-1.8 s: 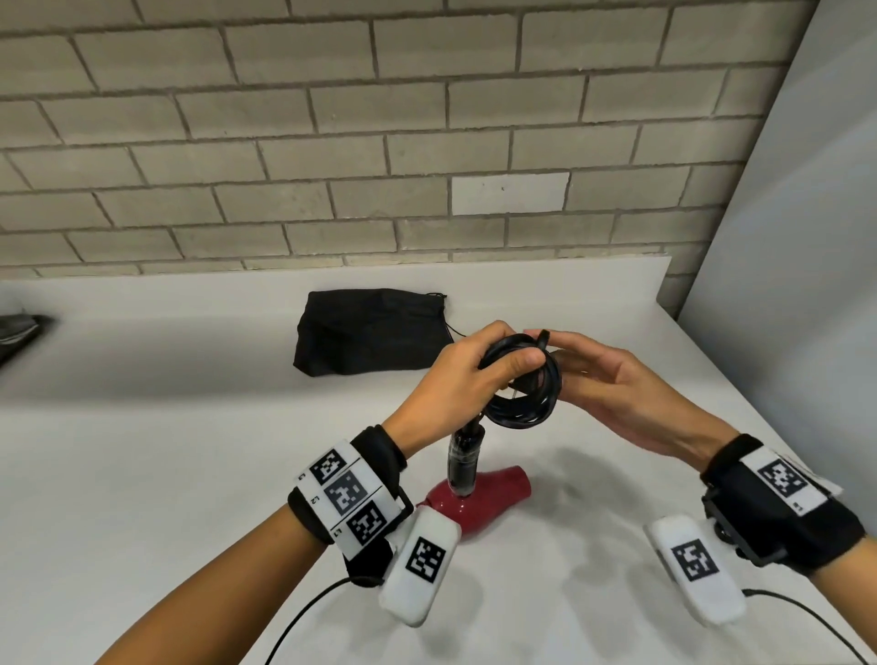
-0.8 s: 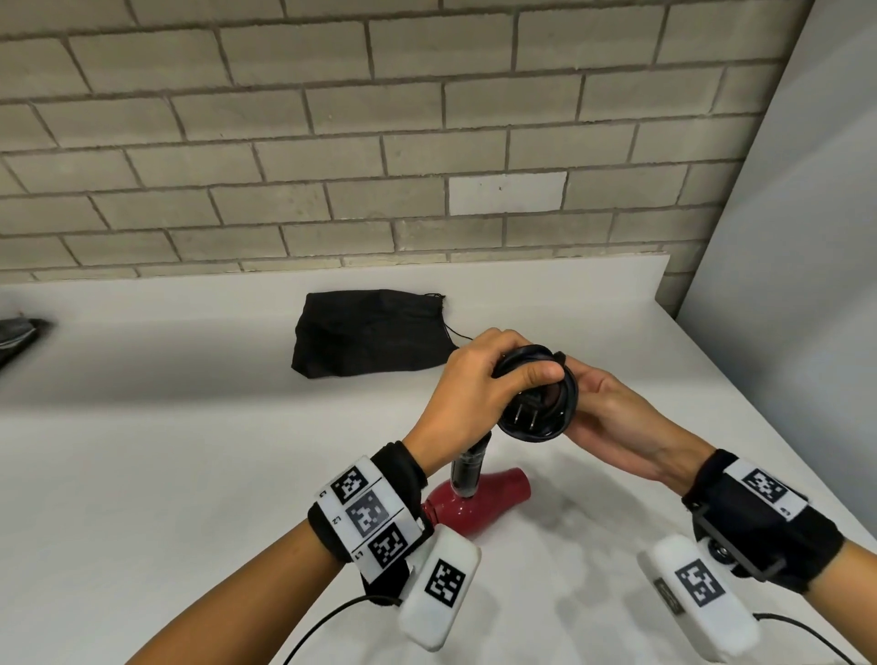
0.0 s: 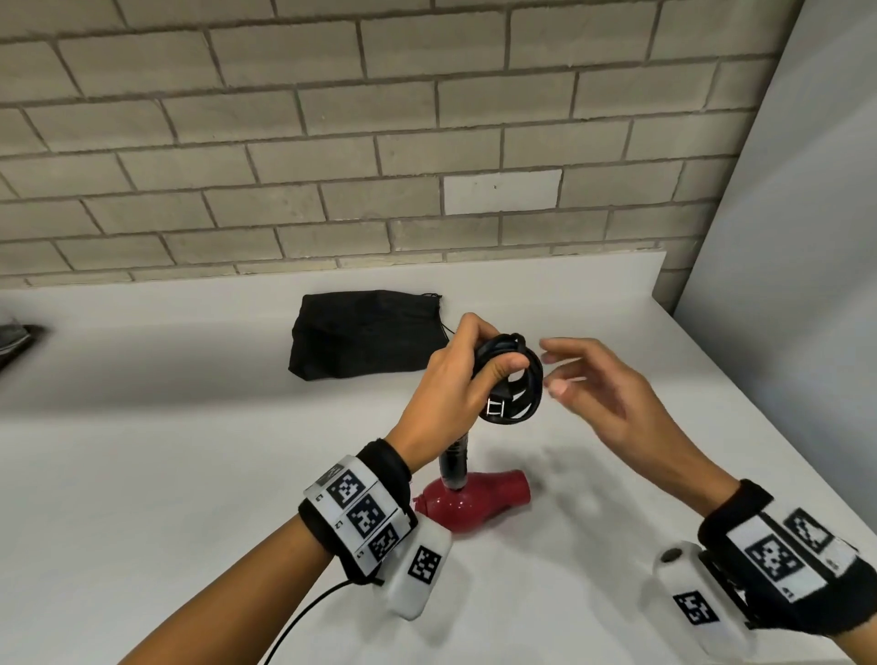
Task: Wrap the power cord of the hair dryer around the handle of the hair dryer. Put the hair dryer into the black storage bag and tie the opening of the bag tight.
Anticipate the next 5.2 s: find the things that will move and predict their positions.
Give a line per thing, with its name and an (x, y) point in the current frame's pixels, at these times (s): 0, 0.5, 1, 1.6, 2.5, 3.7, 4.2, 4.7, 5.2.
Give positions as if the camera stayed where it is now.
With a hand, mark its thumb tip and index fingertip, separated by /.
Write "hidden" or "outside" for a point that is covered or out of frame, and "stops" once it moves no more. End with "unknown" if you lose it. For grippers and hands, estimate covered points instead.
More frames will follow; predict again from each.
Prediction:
red hair dryer with black handle and cord: (463, 496) (464, 498) (464, 499) (465, 501) (474, 506) (530, 412) (533, 422) stops
left hand: (521, 353)/(498, 348) (524, 358)/(495, 351) (545, 373)/(513, 356) (531, 361)/(514, 339) (564, 419)/(528, 394) (565, 463)/(622, 465) (566, 488)/(603, 494) (554, 479)/(584, 477) (429, 424)/(446, 421)
right hand: (547, 385)/(535, 349) (511, 414)/(523, 380) (527, 407)/(538, 367) (506, 393)/(521, 395) (526, 446)/(514, 396) (693, 524)/(651, 489) (679, 519)/(637, 457) (653, 515)/(619, 444) (523, 384)/(517, 378)

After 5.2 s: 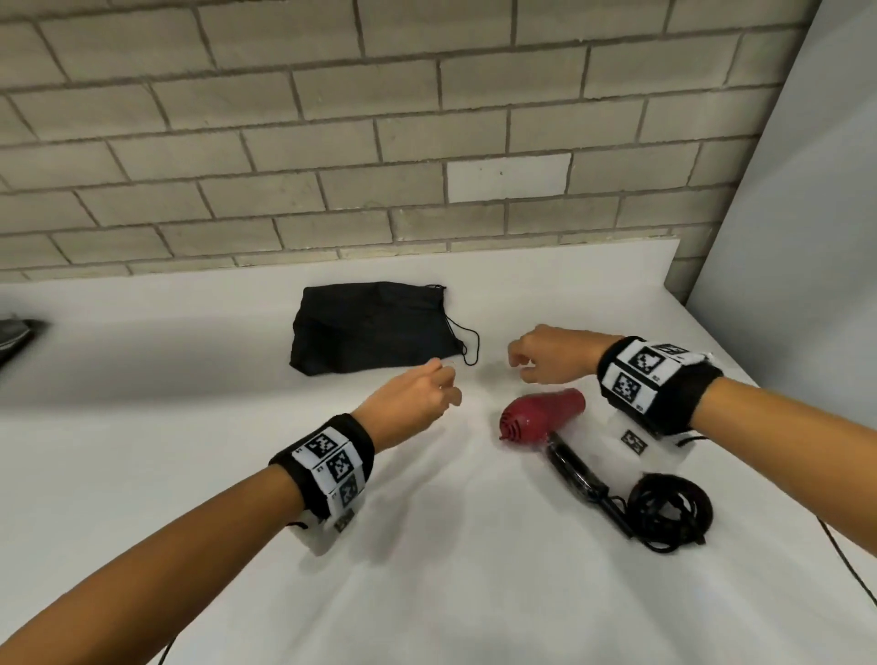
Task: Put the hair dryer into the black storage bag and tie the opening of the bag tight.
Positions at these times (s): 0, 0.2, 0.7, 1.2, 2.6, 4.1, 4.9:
red hair dryer with black handle and cord: (543, 420) (543, 420) (543, 420) (543, 420) (484, 483) hidden hidden
black drawstring storage bag: (373, 326) (373, 326) (357, 324) (396, 408) (353, 440) (402, 439) (400, 439)
left hand: (428, 414)/(445, 411) (388, 432)/(394, 423) (369, 471)/(379, 447) (450, 445)/(454, 433) (411, 497)/(419, 432) (496, 547)/(493, 454) (481, 559)/(491, 452)
right hand: (524, 372)/(518, 366) (481, 345)/(480, 341) (440, 357)/(430, 359) (488, 533)/(472, 521) (596, 537)/(589, 506) (474, 472)/(478, 484) (489, 458)/(473, 449)

